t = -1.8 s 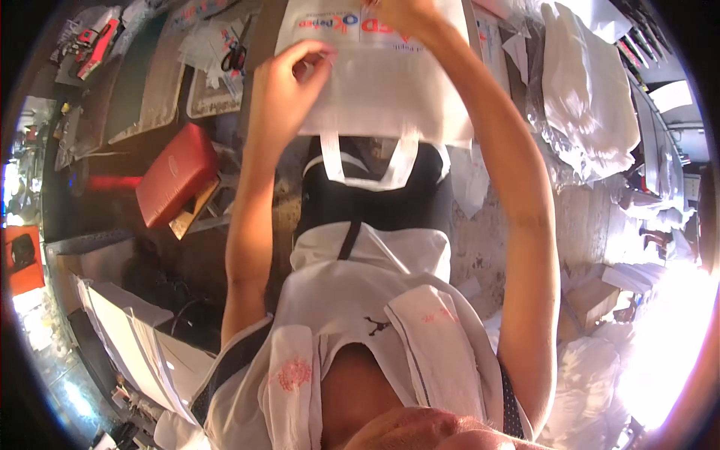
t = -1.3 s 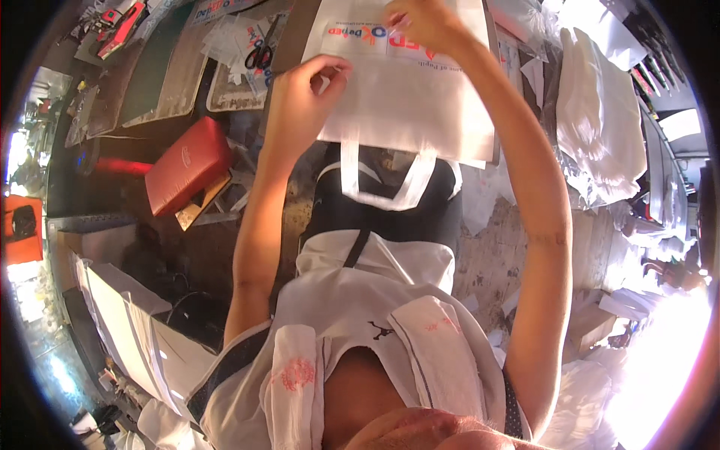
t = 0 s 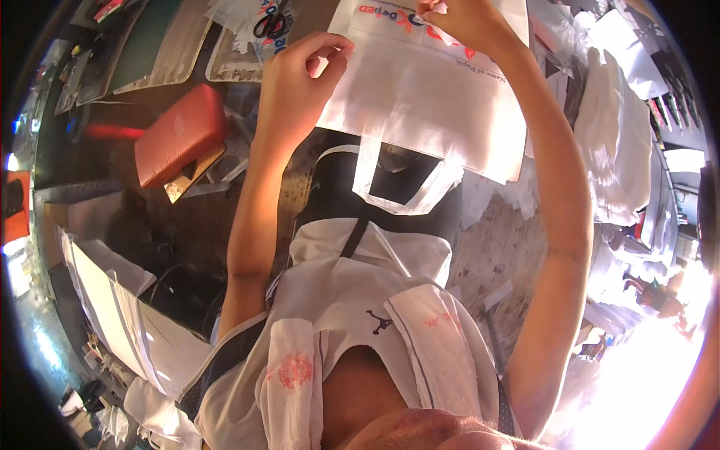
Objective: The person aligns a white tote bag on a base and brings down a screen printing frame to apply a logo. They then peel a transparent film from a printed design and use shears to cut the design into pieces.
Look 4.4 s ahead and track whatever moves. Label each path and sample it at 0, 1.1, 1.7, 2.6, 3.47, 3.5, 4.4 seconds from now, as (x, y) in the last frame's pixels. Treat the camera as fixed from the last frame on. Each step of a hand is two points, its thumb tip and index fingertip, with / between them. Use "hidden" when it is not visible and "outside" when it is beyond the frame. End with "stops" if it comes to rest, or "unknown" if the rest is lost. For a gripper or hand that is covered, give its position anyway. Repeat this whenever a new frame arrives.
small white cloth wad: (436, 8) (477, 35) (398, 16) (510, 53) (509, 115) (508, 115) (525, 87)
left hand: (340, 55)/(346, 46) (339, 59)/(343, 50) (325, 61)/(327, 52) (382, 70)/(384, 58) (492, 73)/(486, 64) (493, 72)/(486, 64) (478, 57)/(483, 56)
right hand: (427, 12)/(424, 5) (474, 39)/(471, 32) (396, 14)/(393, 12) (503, 54)/(501, 47) (514, 123)/(506, 109) (514, 123)/(506, 109) (522, 89)/(519, 75)

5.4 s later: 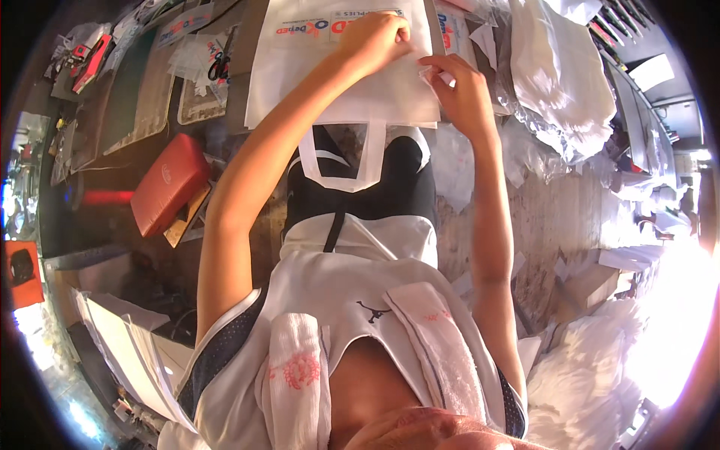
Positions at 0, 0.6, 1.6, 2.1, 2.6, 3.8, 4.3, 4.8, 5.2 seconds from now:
transparent transfer film sheet: (335, 27) (327, 27) (326, 26) (326, 28) (328, 26) (95, 139) (197, 145) (214, 152) (221, 171)
small white cloth wad: (431, 74) (430, 79) hidden hidden (409, 69) (416, 75) (427, 81) stops
left hand: (408, 43)/(400, 36) (389, 27)/(386, 31) (388, 27)/(387, 30) (390, 28)/(386, 31) (404, 28)/(390, 30) (77, 146)/(74, 152) (130, 166)/(135, 155) (161, 167)/(164, 167) (217, 168)/(214, 169)
right hand: (434, 71)/(426, 60) (428, 75)/(421, 68) (410, 66)/(395, 35) (413, 66)/(396, 39) (414, 71)/(404, 53) (423, 75)/(413, 60) (423, 85)/(418, 65) (425, 82)/(421, 69) (424, 83)/(421, 72)

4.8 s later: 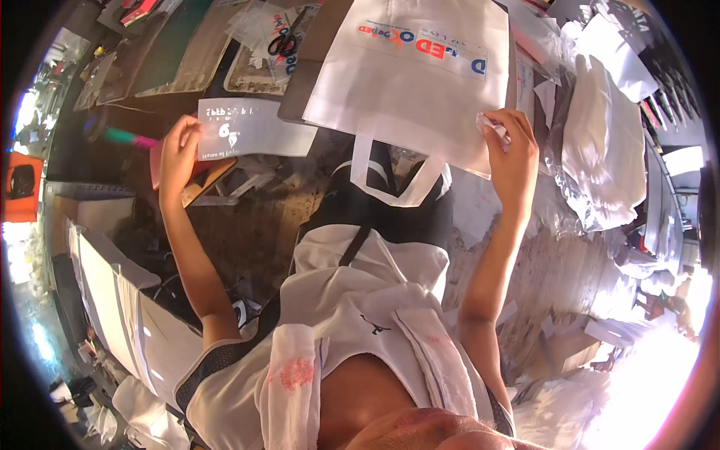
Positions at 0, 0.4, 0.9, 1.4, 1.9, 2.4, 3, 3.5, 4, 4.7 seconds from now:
transparent transfer film sheet: (254, 128) (255, 149) (306, 170) hidden hidden hidden hidden hidden hidden hidden
small white cloth wad: (491, 126) (490, 129) (487, 127) (487, 127) (486, 126) (468, 72) (470, 120) (470, 135) stops
left hand: (196, 129)/(199, 129) (253, 146)/(250, 146) (301, 163)/(295, 163) (311, 63)/(316, 50) (363, 45)/(388, 32) (418, 114)/(428, 89) (418, 116)/(429, 92) (447, 56)/(450, 48) (453, 52)/(454, 49) (442, 49)/(444, 47)
right hand: (491, 129)/(491, 115) (490, 129)/(490, 118) (486, 128)/(487, 119) (487, 126)/(488, 119) (484, 126)/(487, 118) (474, 71)/(473, 66) (472, 117)/(466, 110) (474, 131)/(473, 129) stops

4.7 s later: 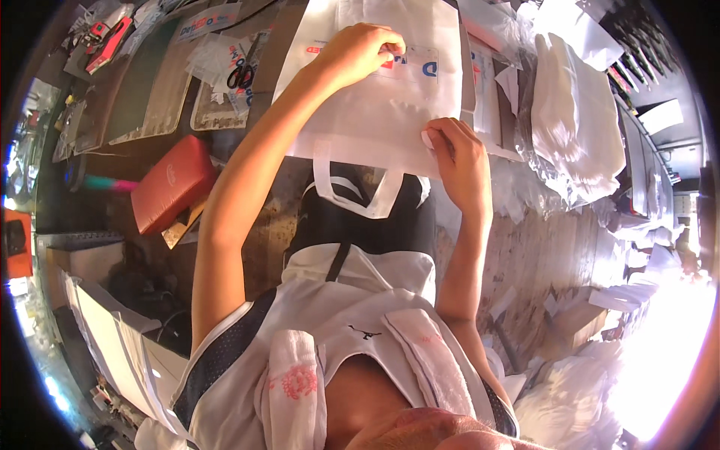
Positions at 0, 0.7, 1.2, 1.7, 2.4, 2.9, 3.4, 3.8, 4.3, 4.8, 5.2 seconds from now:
left hand: (393, 57)/(395, 54) (397, 60)/(393, 57) (401, 134)/(392, 124) (432, 79)/(425, 73) (434, 80)/(426, 74) (437, 39)/(422, 35) (427, 77)/(423, 71) (428, 76)/(424, 70) (414, 62)/(409, 55) (427, 60)/(420, 53) (445, 55)/(438, 48)

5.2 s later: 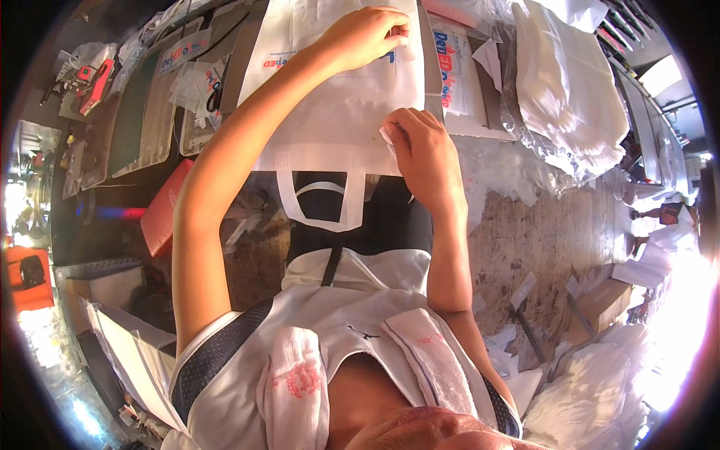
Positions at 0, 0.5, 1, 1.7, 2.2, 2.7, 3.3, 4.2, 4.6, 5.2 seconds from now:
left hand: (404, 40)/(396, 35) (389, 60)/(384, 54) (381, 49)/(381, 49) (445, 51)/(465, 18) (385, 56)/(391, 49) (390, 53)/(387, 49) (376, 59)/(380, 54) (376, 61)/(376, 55) (384, 53)/(383, 49) (389, 69)/(380, 63)

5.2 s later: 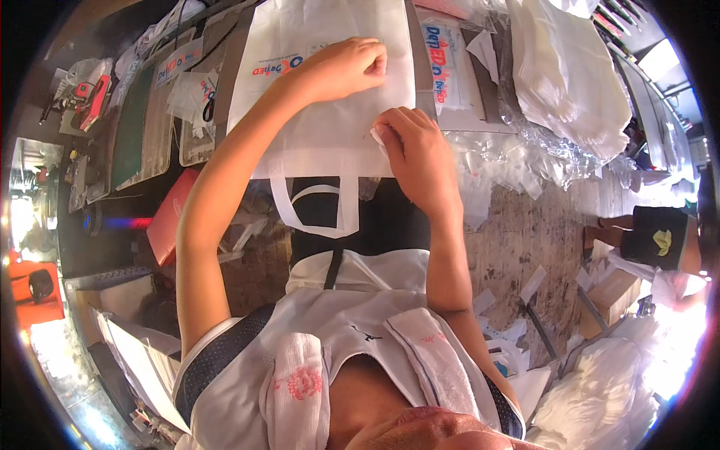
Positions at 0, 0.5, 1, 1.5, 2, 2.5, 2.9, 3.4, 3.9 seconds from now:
left hand: (377, 68)/(367, 62) (357, 167)/(352, 160) (332, 66)/(345, 55) (344, 62)/(344, 42) (337, 78)/(349, 62) (345, 88)/(348, 56) (346, 98)/(346, 68) (360, 77)/(349, 42) (358, 90)/(338, 57)

